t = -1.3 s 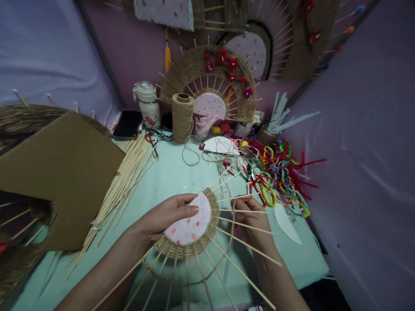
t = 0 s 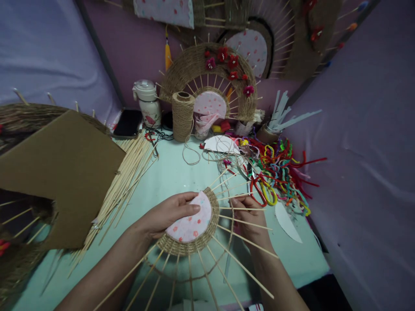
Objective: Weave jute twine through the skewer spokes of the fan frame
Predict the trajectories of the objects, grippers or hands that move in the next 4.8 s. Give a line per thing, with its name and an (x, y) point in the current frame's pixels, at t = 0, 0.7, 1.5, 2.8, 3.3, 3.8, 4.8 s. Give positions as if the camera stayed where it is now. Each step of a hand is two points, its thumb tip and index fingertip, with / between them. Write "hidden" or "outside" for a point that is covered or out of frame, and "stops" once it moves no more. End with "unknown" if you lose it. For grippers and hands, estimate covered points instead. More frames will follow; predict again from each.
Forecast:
small fan frame with skewer spokes and dotted center: (196, 225) (197, 223) (209, 221) (195, 214) (176, 219) (184, 221) (171, 208)
jute twine strand: (231, 202) (230, 198) (235, 182) (241, 178) (213, 182) (207, 195) (204, 181)
left hand: (202, 208)/(208, 199) (201, 206)/(205, 199) (222, 192)/(222, 193) (217, 187)/(220, 194) (195, 194)/(205, 195) (198, 188)/(199, 189) (186, 181)/(191, 180)
right hand: (231, 199)/(231, 204) (230, 194)/(230, 200) (234, 183)/(234, 184) (242, 176)/(246, 178) (218, 184)/(214, 185) (207, 196)/(207, 193) (243, 234)/(246, 220)

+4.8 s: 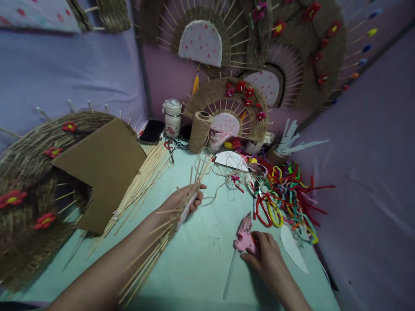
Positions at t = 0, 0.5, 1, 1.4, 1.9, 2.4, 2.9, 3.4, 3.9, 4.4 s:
small fan frame with skewer spokes and dotted center: (184, 210) (193, 218) (192, 219) (194, 218) (193, 219) (193, 220) (193, 220) (192, 220) (190, 218) (194, 227)
pink hot glue gun: (246, 240) (268, 217) (243, 206) (239, 205) (238, 205) (237, 206) (237, 206) (237, 206) (247, 229) (244, 243)
jute twine strand: (215, 190) (211, 189) (209, 189) (208, 189) (208, 189) (207, 189) (207, 190) (208, 190) (210, 192) (219, 203)
left hand: (199, 187)/(203, 188) (200, 185)/(199, 188) (200, 186)/(200, 189) (199, 187)/(200, 191) (199, 186)/(200, 191) (200, 187)/(200, 192) (199, 187)/(201, 192) (202, 188)/(201, 194) (201, 189)/(202, 191) (209, 199)/(211, 192)
right hand: (246, 250)/(251, 236) (263, 222)/(257, 219) (236, 209)/(229, 212) (231, 209)/(224, 217) (229, 210)/(224, 220) (228, 210)/(225, 223) (228, 210)/(225, 221) (230, 210)/(225, 219) (246, 234)/(249, 229) (229, 215)/(225, 205)

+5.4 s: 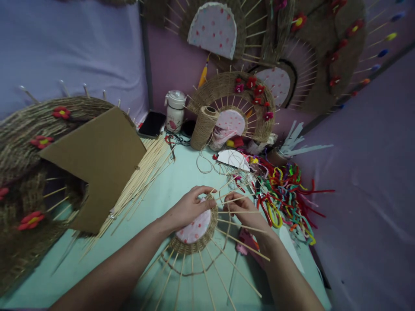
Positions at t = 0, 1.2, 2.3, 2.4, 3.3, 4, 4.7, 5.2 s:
small fan frame with skewer spokes and dotted center: (200, 231) (199, 232) (202, 234) (202, 233) (195, 217) (195, 215) (195, 221) (195, 223)
pink hot glue gun: (247, 243) (247, 243) (247, 243) (247, 243) (247, 243) (251, 241) (261, 240) (261, 240)
jute twine strand: (226, 201) (246, 191) (237, 198) (236, 197) (224, 196) (224, 196) (222, 201) (215, 195)
left hand: (216, 201)/(217, 192) (217, 204)/(216, 196) (217, 210)/(221, 197) (215, 211)/(219, 196) (203, 197)/(206, 184) (198, 194)/(201, 186) (203, 186)/(199, 188) (205, 189)/(202, 190)
right hand: (225, 203)/(227, 206) (248, 193)/(249, 190) (236, 193)/(235, 193) (235, 193)/(234, 193) (252, 212)/(248, 207) (251, 253)/(254, 239) (219, 210)/(220, 200) (217, 199)/(212, 196)

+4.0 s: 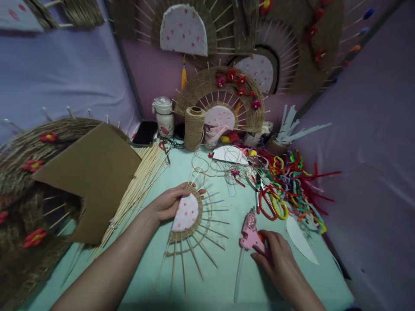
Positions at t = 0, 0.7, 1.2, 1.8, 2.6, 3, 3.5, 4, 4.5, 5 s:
small fan frame with skewer spokes and dotted center: (191, 217) (189, 223) (190, 224) (191, 226) (194, 228) (196, 231) stops
pink hot glue gun: (252, 237) (240, 235) stops
jute twine strand: (209, 194) (210, 199) (204, 194) (205, 194) (209, 193) (210, 184) (202, 182) (201, 182) (202, 179) (203, 195)
left hand: (192, 195)/(194, 187) (194, 186)/(192, 189) (197, 189)/(195, 191) (198, 191)/(197, 192) (200, 195)/(199, 184) (202, 197)/(202, 187) (203, 198)/(202, 188) (203, 197)/(201, 186) (203, 197)/(205, 183) (201, 196)/(204, 186)
right hand: (256, 249)/(258, 234) (214, 208)/(214, 199) (211, 198)/(207, 195) (211, 197)/(208, 197) (214, 195)/(213, 194) (214, 185)/(213, 184) (204, 184)/(206, 187) (203, 182)/(205, 187) (203, 179)/(205, 184) (260, 237)/(258, 225)

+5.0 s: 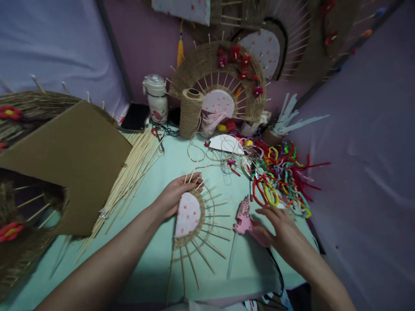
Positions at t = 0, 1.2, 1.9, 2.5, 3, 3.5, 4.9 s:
pink hot glue gun: (247, 223) (221, 200) (219, 198) (219, 198) (220, 200) (257, 221) (254, 227)
right hand: (253, 223)/(252, 212) (224, 213)/(217, 213) (222, 209)/(215, 209) (222, 209)/(215, 213) (223, 212)/(217, 213) (258, 226)/(258, 221) (196, 236)/(203, 215)

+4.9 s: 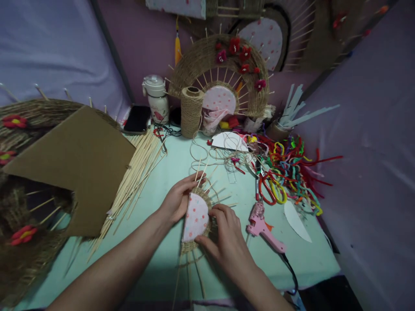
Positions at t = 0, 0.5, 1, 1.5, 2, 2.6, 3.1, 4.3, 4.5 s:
right hand: (201, 236)/(207, 214) (200, 234)/(204, 214) (205, 224)/(210, 207) (215, 191)/(211, 189) (216, 190)/(212, 188) (216, 190)/(212, 190) (215, 190)/(211, 189) (218, 191)/(214, 186) (222, 184)/(219, 177)

